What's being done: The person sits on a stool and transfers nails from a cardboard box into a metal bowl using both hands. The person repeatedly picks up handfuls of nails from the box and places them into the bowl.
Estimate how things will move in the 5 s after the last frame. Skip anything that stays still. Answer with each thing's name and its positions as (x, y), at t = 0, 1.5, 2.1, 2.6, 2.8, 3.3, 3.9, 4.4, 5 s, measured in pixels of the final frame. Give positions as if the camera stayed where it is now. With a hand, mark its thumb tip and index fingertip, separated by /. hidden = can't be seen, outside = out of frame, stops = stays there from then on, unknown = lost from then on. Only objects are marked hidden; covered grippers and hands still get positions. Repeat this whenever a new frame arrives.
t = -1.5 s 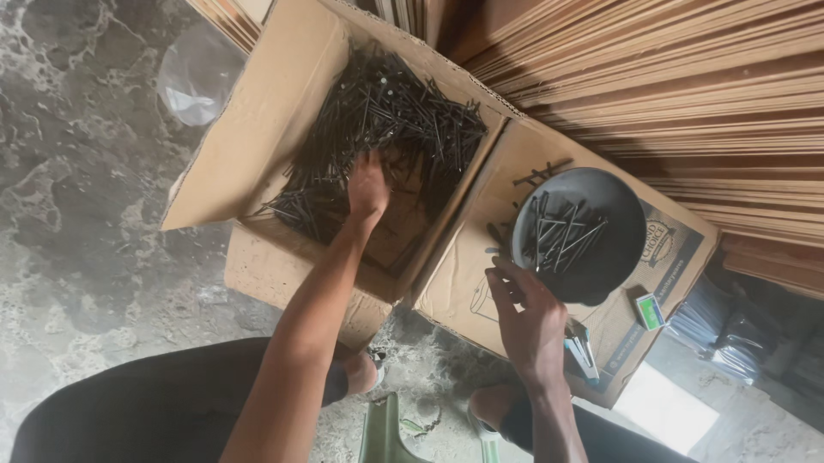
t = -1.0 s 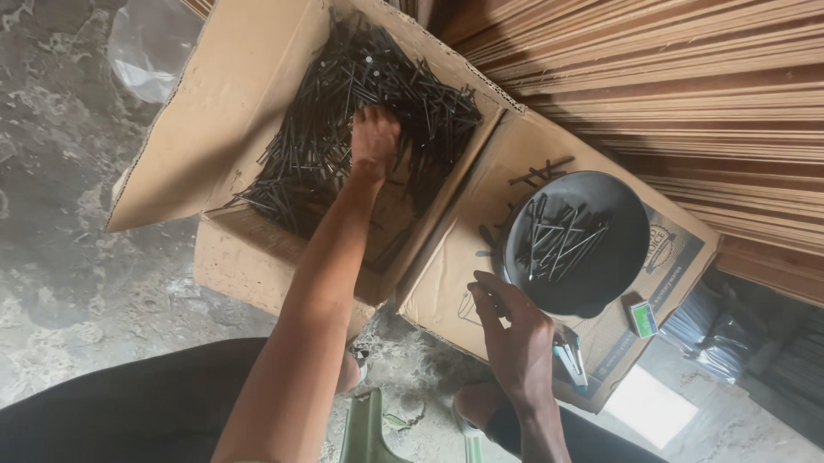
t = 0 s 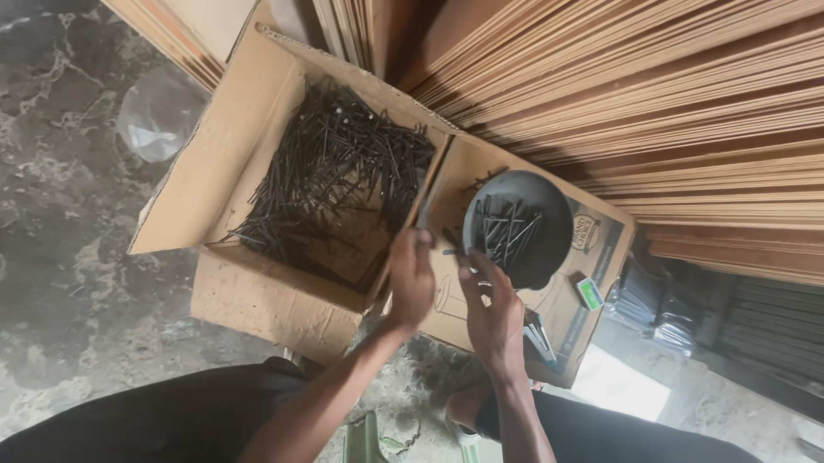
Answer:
small bunch of dark nails: hidden hidden hidden hidden (352, 217) (497, 262) hidden hidden hidden
left hand: (427, 236)/(439, 246) (395, 152)/(384, 168) (392, 172)/(385, 171) (359, 233)/(352, 230) (356, 220)/(352, 225) (505, 288)/(497, 295) (345, 230)/(336, 209) (336, 189)/(321, 189) (345, 199)/(351, 202)
right hand: (464, 271)/(471, 253) (478, 265)/(478, 250) (473, 264)/(472, 251) (461, 285)/(459, 272) (465, 290)/(461, 275) (506, 265)/(501, 269) (512, 267)/(525, 251) (499, 259)/(498, 245) (477, 269)/(474, 256)

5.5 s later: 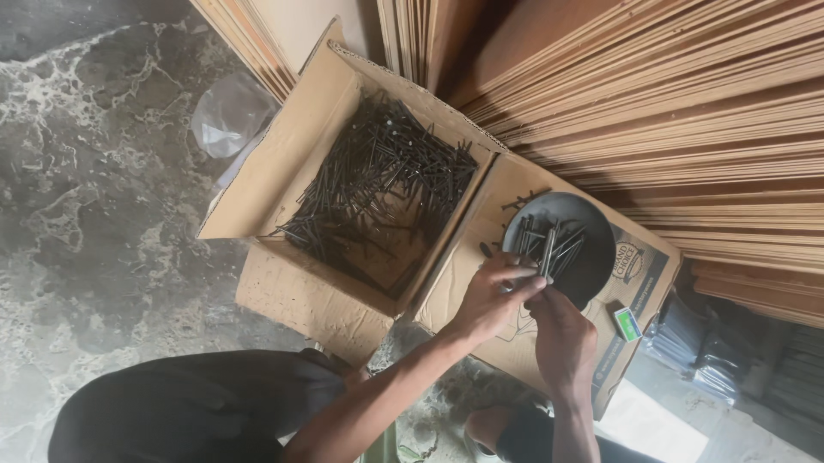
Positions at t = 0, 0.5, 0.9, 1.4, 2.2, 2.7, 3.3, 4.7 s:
small bunch of dark nails: hidden hidden hidden hidden (461, 207) (563, 274) hidden hidden
left hand: (542, 286)/(544, 275) (402, 220)/(408, 213) (426, 208)/(414, 195) (414, 216)/(411, 214) (472, 231)/(473, 229) (535, 275)/(536, 256) (423, 209)/(424, 211) (436, 203)/(435, 201)
right hand: (533, 298)/(528, 286) (550, 283)/(572, 267) (541, 276)/(546, 257) (549, 273)/(552, 254) (546, 305)/(550, 285) (554, 308)/(559, 293) (541, 289)/(544, 277) (535, 295)/(532, 282)

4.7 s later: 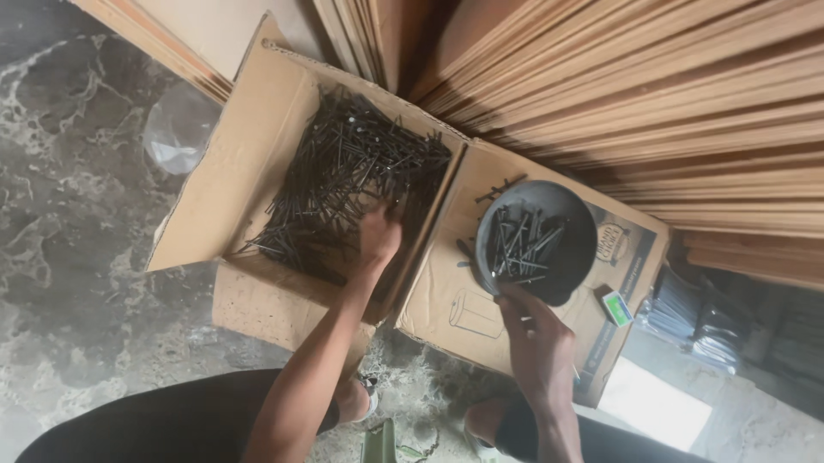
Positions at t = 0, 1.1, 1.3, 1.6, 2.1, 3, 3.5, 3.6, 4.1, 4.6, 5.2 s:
small bunch of dark nails: hidden hidden hidden hidden (380, 235) (551, 281) hidden hidden hidden hidden hidden
small bunch of dark nails: hidden hidden hidden hidden hidden hidden hidden hidden hidden (345, 205) (567, 307)
left hand: (401, 206)/(401, 203) (360, 260)/(357, 255) (372, 252)/(372, 254) (396, 239)/(380, 230) (379, 258)/(384, 257) (409, 228)/(415, 226) (361, 171)/(350, 145) (355, 164)/(362, 136) (376, 170)/(384, 146) (345, 203)/(348, 205) (535, 346)/(542, 346)
right hand: (502, 303)/(500, 288) (529, 301)/(547, 281) (517, 304)/(523, 281) (517, 300)/(521, 279) (514, 311)/(517, 290) (553, 313)/(548, 302) (514, 295)/(520, 276) (510, 299)/(514, 277) (514, 285)/(515, 272) (502, 324)/(502, 303) (536, 339)/(542, 320)

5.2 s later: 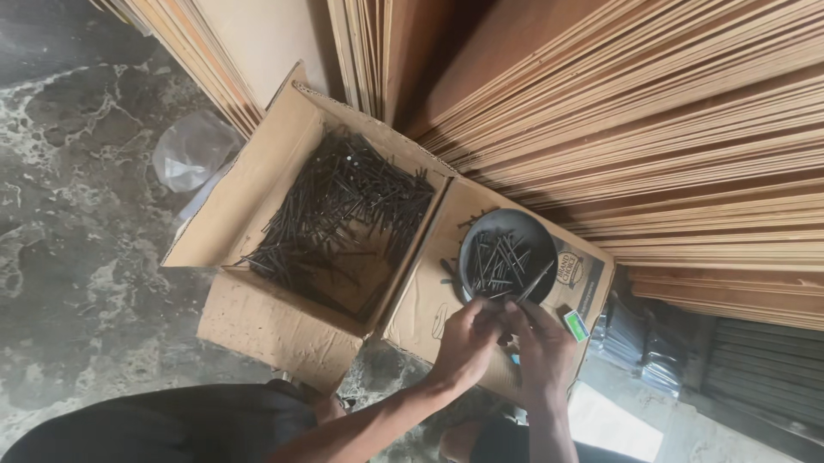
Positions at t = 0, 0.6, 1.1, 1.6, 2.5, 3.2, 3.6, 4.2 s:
left hand: (507, 318)/(513, 318) (361, 230)/(360, 230) (353, 196)/(341, 177) (350, 207)/(353, 208) (506, 324)/(505, 317) (359, 247)/(364, 250) (352, 215)/(348, 217) (365, 226)/(363, 231)
right hand: (508, 310)/(512, 298) (506, 291)/(511, 280) (494, 292)/(493, 281) (494, 293)/(491, 284) (511, 313)/(514, 304) (498, 302)/(500, 290) (497, 288)/(495, 282) (487, 293)/(486, 287)

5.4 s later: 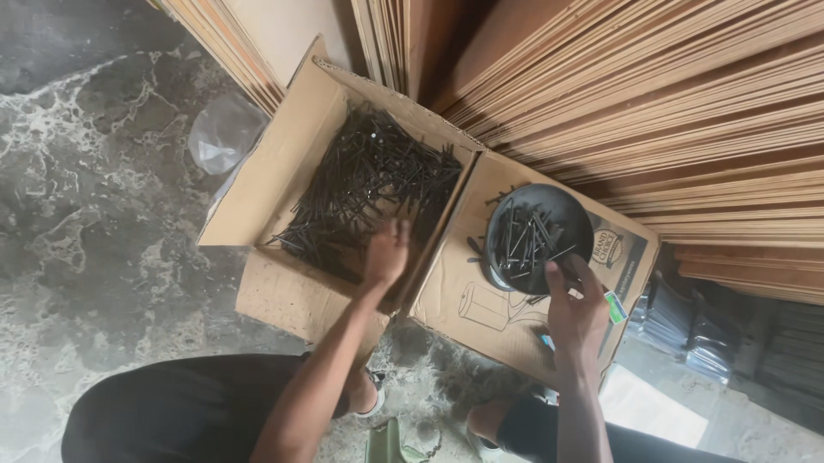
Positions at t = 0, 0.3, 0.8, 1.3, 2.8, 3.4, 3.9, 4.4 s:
small bunch of dark nails: hidden hidden hidden hidden hidden (524, 318) (561, 300) hidden
left hand: (408, 224)/(408, 229) (365, 238)/(378, 222) (387, 225)/(392, 220) (401, 213)/(415, 192) (411, 213)/(414, 224) (522, 323)/(522, 327) (507, 268)/(504, 257) (393, 215)/(389, 213)
right hand: (551, 265)/(569, 260) (525, 274)/(532, 260) (514, 265)/(519, 254) (515, 264)/(518, 254) (510, 274)/(507, 266) (538, 301)/(532, 298) (553, 295)/(552, 286) (508, 292)/(508, 278)

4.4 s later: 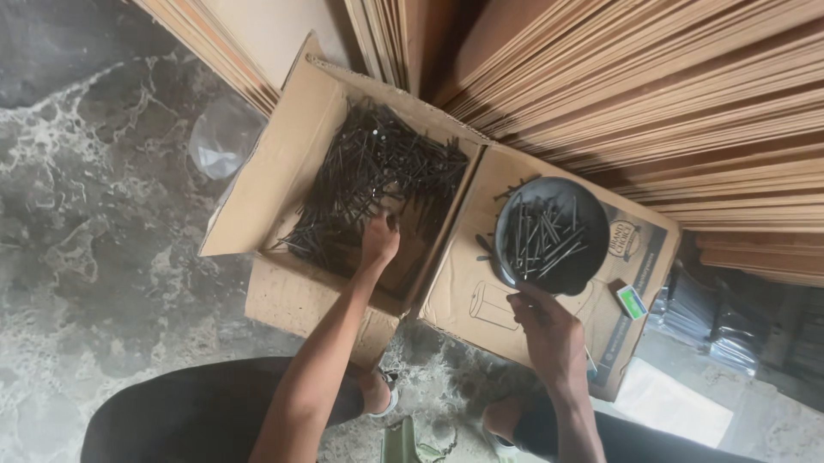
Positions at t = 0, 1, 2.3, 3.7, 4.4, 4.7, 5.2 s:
small bunch of dark nails: hidden hidden hidden hidden hidden (384, 185) (510, 312)
left hand: (395, 217)/(392, 216) (392, 205)/(388, 206) (403, 238)/(402, 242) (363, 200)/(361, 179) (375, 188)/(376, 185) (384, 186)/(379, 206) (507, 312)/(505, 309)
right hand: (516, 302)/(516, 285) (481, 311)/(479, 298) (569, 286)/(581, 273) (477, 317)/(471, 305) (476, 310)/(470, 301) (477, 317)/(471, 305) (527, 339)/(527, 314)

